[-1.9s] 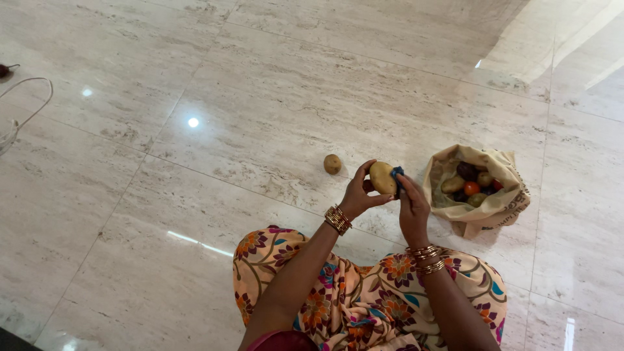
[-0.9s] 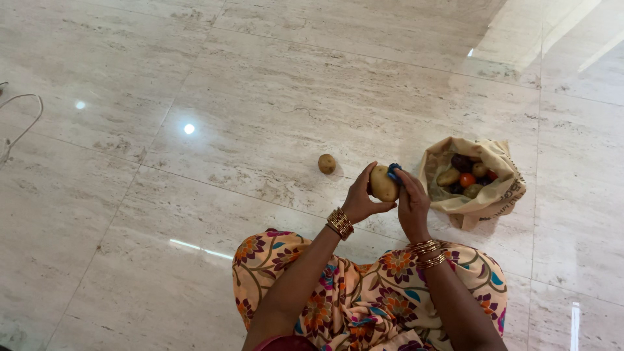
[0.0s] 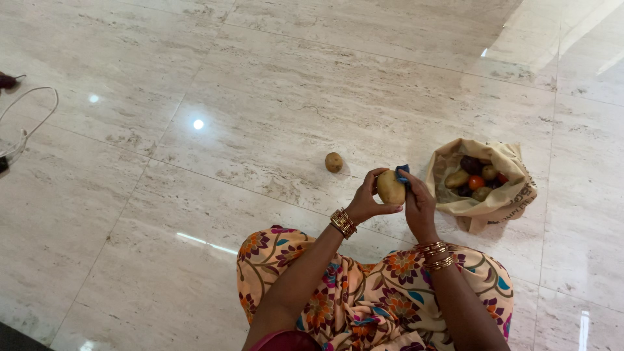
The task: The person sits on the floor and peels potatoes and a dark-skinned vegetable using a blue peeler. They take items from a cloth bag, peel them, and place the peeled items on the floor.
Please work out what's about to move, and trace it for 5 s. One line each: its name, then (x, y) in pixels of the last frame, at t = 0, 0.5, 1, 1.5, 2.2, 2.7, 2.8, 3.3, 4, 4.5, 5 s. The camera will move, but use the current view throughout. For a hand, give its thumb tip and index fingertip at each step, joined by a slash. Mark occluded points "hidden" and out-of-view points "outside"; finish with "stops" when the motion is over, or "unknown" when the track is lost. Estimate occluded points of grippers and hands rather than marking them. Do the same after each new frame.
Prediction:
large oval potato: (390, 187) (384, 176) (392, 185) (386, 176) (365, 163) (358, 166) stops
blue peeler: (402, 175) (396, 178) (402, 171) (396, 181) (406, 178) (412, 175) (412, 174) (456, 173) hidden hidden hidden
left hand: (399, 210)/(387, 169) (393, 196)/(378, 163) (397, 206)/(388, 170) (395, 196)/(382, 163) (367, 183)/(358, 151) (359, 186)/(351, 153) (358, 186)/(351, 152) (366, 198)/(356, 159) (378, 194)/(360, 170) (386, 189)/(371, 167) (384, 189)/(371, 169)
right hand: (408, 188)/(402, 172) (402, 190)/(400, 175) (405, 182)/(402, 168) (401, 196)/(399, 180) (409, 182)/(408, 170) (414, 178)/(413, 167) (415, 178)/(414, 166) (459, 176)/(456, 160) (470, 169)/(479, 174) (463, 171)/(469, 158) (456, 181)/(462, 165)

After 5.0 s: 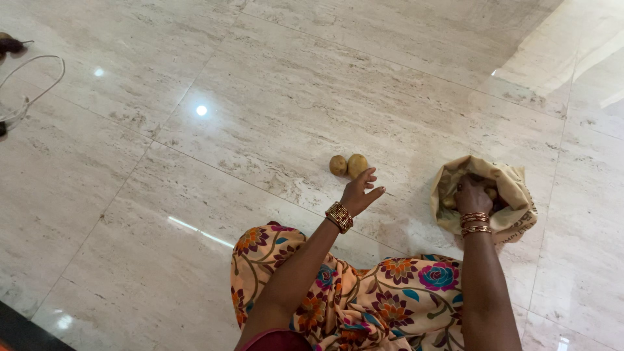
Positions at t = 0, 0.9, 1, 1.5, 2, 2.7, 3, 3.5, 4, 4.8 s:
blue peeler: hidden (443, 204) (432, 210) (425, 202) (410, 193) (394, 188) (408, 184) (390, 191) (403, 186) (404, 179)
small dark purple eggplant: hidden (434, 185) (417, 193) (406, 190) (401, 189) (392, 188) (398, 189) (392, 183) (396, 199) (395, 194)
left hand: (385, 190)/(374, 169) (397, 206)/(392, 179) (403, 210)/(400, 182) (396, 193)/(401, 186) (400, 194)/(400, 187) (386, 178)/(400, 185) (387, 179)/(400, 184) (382, 176)/(392, 186) (392, 180)/(396, 200) (389, 176)/(399, 197)
right hand: (456, 190)/(463, 176) (447, 190)/(440, 177) (432, 197)/(426, 184) (437, 196)/(432, 188) (413, 200)/(414, 185) (404, 199)/(398, 185) (413, 191)/(412, 175) (396, 202)/(390, 189) (410, 198)/(411, 186) (410, 194)/(409, 179)

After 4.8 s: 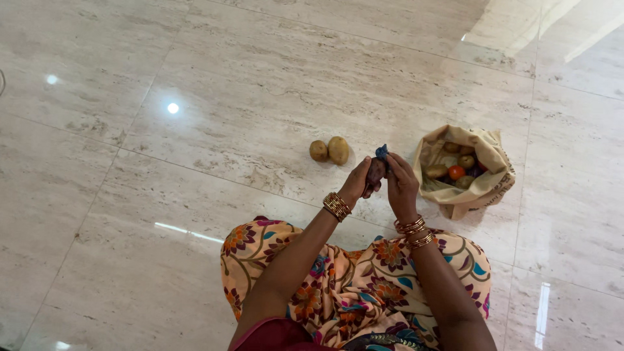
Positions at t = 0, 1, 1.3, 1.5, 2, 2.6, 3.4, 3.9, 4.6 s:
blue peeler: (382, 156) (378, 156) (362, 165) (358, 171) (378, 158) (363, 167) (358, 170) (376, 157) (359, 171)
small dark purple eggplant: (375, 172) (372, 168) (363, 162) (361, 161) (370, 171) (367, 164) (360, 162) (365, 166) (364, 161)
left hand: (367, 155)/(379, 174) (366, 152)/(372, 172) (352, 150)/(364, 164) (348, 150)/(361, 163) (372, 159)/(370, 174) (356, 152)/(362, 174) (348, 152)/(361, 162) (357, 151)/(369, 173) (353, 151)/(362, 168)
right hand: (390, 170)/(387, 155) (385, 169)/(381, 154) (370, 181)/(362, 168) (366, 185)/(357, 173) (384, 172)/(382, 156) (372, 183)/(364, 168) (367, 184)/(358, 172) (383, 173)/(378, 157) (369, 184)/(361, 171)

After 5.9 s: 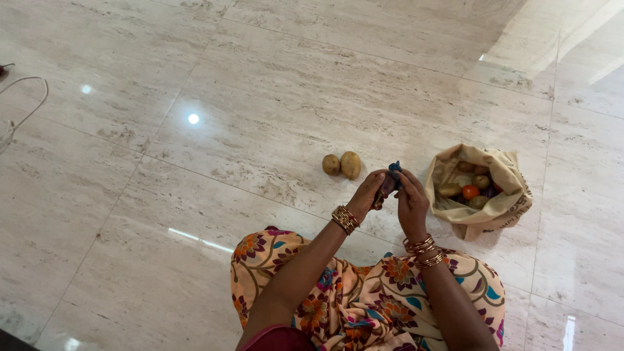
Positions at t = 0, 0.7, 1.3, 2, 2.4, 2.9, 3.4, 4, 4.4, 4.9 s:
blue peeler: (395, 172) (375, 185) (388, 173) (375, 177) (385, 169) (370, 182) (388, 173) (383, 172) (376, 182) (376, 183)
small dark purple eggplant: (387, 183) (379, 175) (383, 184) (374, 178) (378, 181) (373, 175) (381, 185) stops
left hand: (383, 172)/(391, 175) (370, 166)/(382, 176) (378, 169)/(388, 185) (366, 164)/(378, 183) (369, 167)/(383, 185) (361, 164)/(374, 181) (376, 167)/(383, 186) (368, 165)/(381, 184) stops
right hand: (401, 186)/(398, 172) (384, 200)/(375, 186) (397, 191)/(394, 173) (386, 192)/(379, 179) (395, 186)/(389, 171) (382, 194)/(373, 182) (395, 187)/(391, 171) (391, 190)/(384, 174) (383, 195)/(375, 183) (379, 194)/(378, 184)

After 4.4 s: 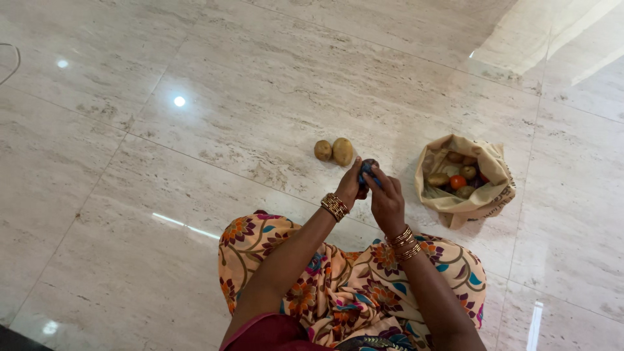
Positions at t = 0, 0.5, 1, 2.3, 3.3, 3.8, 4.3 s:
blue peeler: (368, 173) (368, 173) (379, 169) (369, 181) (364, 178) (385, 167) (365, 178)
left hand: (358, 155)/(370, 174) (361, 157)/(372, 176) (367, 158)/(376, 178) (367, 157)/(373, 176) (357, 159)/(368, 177) (376, 161)/(375, 181) (357, 154)/(366, 176)
right hand: (374, 186)/(367, 173) (370, 185)/(369, 174) (384, 178)/(386, 166) (370, 189)/(371, 176) (370, 186)/(369, 173) (390, 173)/(390, 161) (369, 186)/(368, 173)

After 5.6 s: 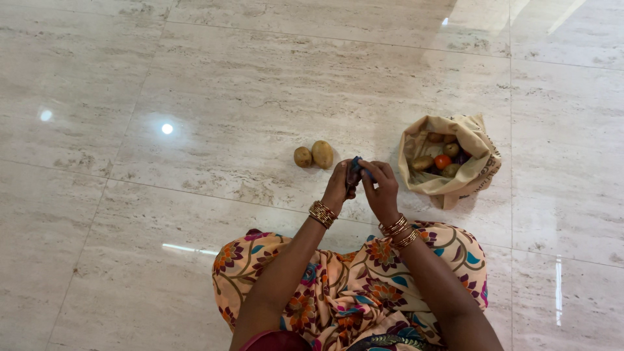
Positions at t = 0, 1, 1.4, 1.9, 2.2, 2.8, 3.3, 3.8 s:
blue peeler: (357, 167) (366, 172) (374, 161) (359, 152) (368, 152) (400, 144) (458, 151) hidden
small dark purple eggplant: (352, 174) (356, 177) (373, 162) (359, 156) stops
left hand: (343, 160)/(357, 163) (348, 168)/(355, 168) (359, 180)/(346, 168) (360, 183)/(351, 173) (361, 183)/(350, 172) (361, 183)/(351, 172) (362, 186)/(353, 175) (363, 187)/(357, 179)
right hand: (363, 172)/(361, 160) (359, 173)/(364, 168) (363, 165)/(380, 151) (353, 156)/(364, 149) (365, 151)/(373, 149) (395, 140)/(403, 140) (455, 150)/(463, 149) (447, 165)/(450, 168)

